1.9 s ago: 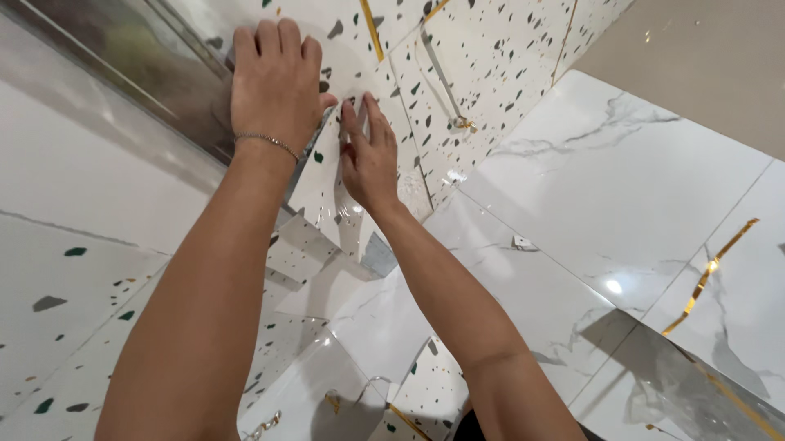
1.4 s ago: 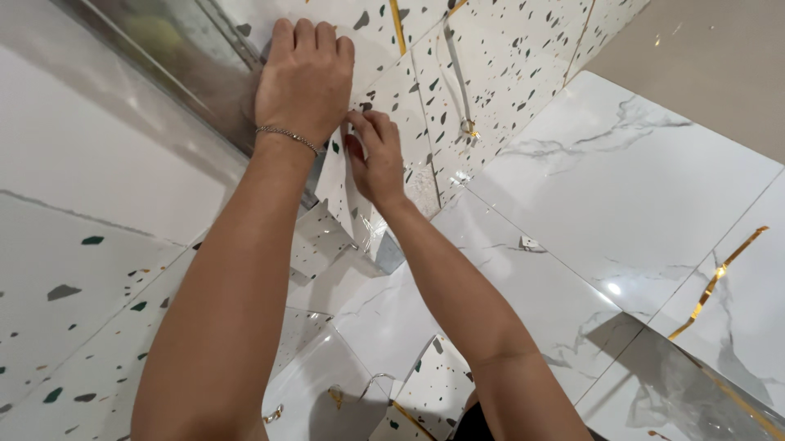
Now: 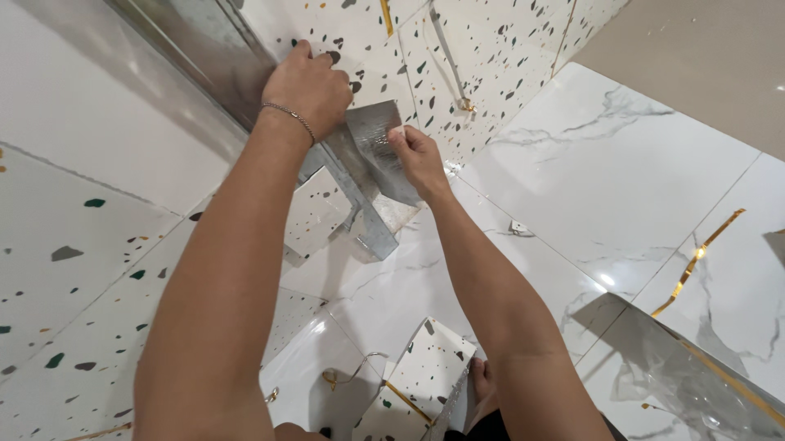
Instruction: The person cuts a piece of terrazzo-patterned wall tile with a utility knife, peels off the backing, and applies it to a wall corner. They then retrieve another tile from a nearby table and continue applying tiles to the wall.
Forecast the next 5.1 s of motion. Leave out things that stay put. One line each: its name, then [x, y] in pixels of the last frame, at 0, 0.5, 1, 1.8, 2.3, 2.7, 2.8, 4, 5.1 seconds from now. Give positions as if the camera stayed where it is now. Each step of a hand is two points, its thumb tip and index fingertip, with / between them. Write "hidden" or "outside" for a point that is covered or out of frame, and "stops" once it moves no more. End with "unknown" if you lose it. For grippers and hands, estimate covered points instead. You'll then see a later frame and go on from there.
terrazzo-patterned adhesive wall tile: [380, 147] [360, 157] [372, 151] [354, 165] [334, 145] [350, 148] [348, 146] [354, 164] [350, 142]
left hand: [335, 102]/[330, 101] [326, 111]/[322, 100] [329, 97]/[328, 94] [318, 150]/[315, 132] [276, 67]/[273, 66] [301, 72]/[288, 65] [300, 71]/[287, 64] [310, 86]/[309, 79] [359, 183]/[350, 178]
right hand: [391, 134]/[391, 146] [363, 200]/[367, 148] [385, 182]/[380, 172] [351, 197]/[344, 164] [332, 146]/[318, 127] [357, 153]/[346, 127] [364, 166]/[352, 137] [363, 190]/[362, 167] [376, 200]/[373, 197]

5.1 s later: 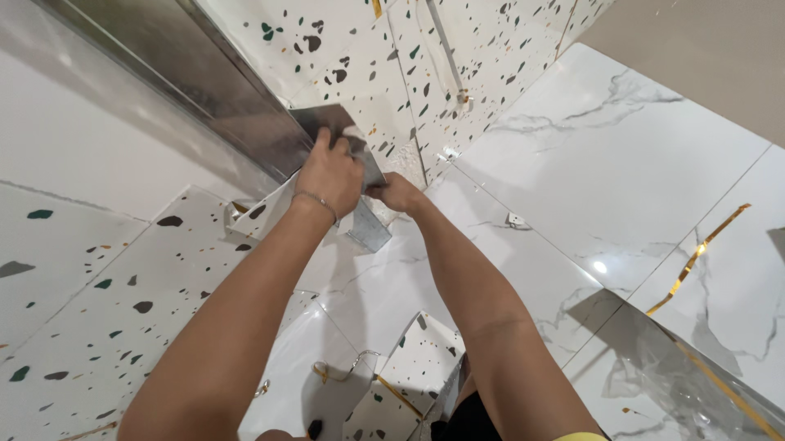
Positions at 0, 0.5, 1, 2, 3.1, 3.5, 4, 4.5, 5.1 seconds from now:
terrazzo-patterned adhesive wall tile: [343, 135] [364, 148] [370, 150] [363, 149] [367, 154] [370, 156] stops
left hand: [352, 178]/[343, 173] [367, 177]/[369, 158] [365, 154]/[360, 138] [362, 162]/[351, 143] [340, 170]/[340, 142] [360, 174]/[357, 153] [370, 188]/[366, 171] [374, 191]/[362, 170] [356, 186]/[351, 160]
right hand: [369, 194]/[366, 190] [358, 196]/[357, 180] [365, 201]/[353, 183] [378, 194]/[366, 184] [354, 189]/[353, 169] [357, 182]/[362, 168] [379, 183]/[382, 179] [375, 198]/[375, 197] [360, 204]/[361, 191]

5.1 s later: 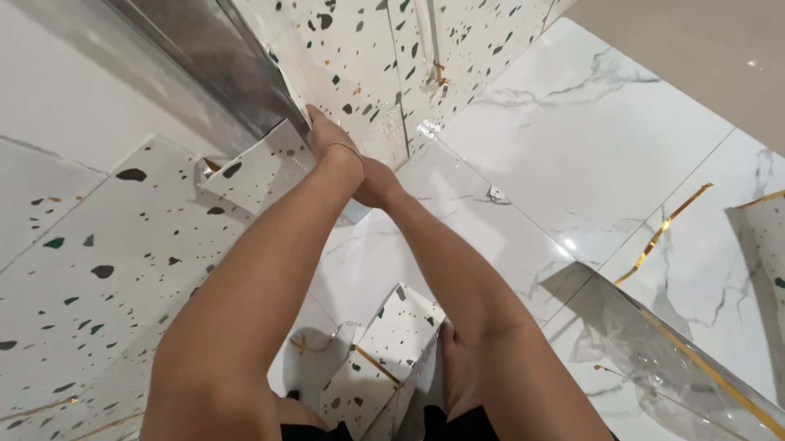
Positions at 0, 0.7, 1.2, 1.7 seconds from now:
left hand: [333, 158]/[326, 131] [343, 156]/[332, 135] [343, 158]/[334, 139] [313, 162]/[321, 139]
right hand: [338, 178]/[339, 163] [358, 171]/[356, 166] [351, 174]/[354, 170] [333, 174]/[338, 163]

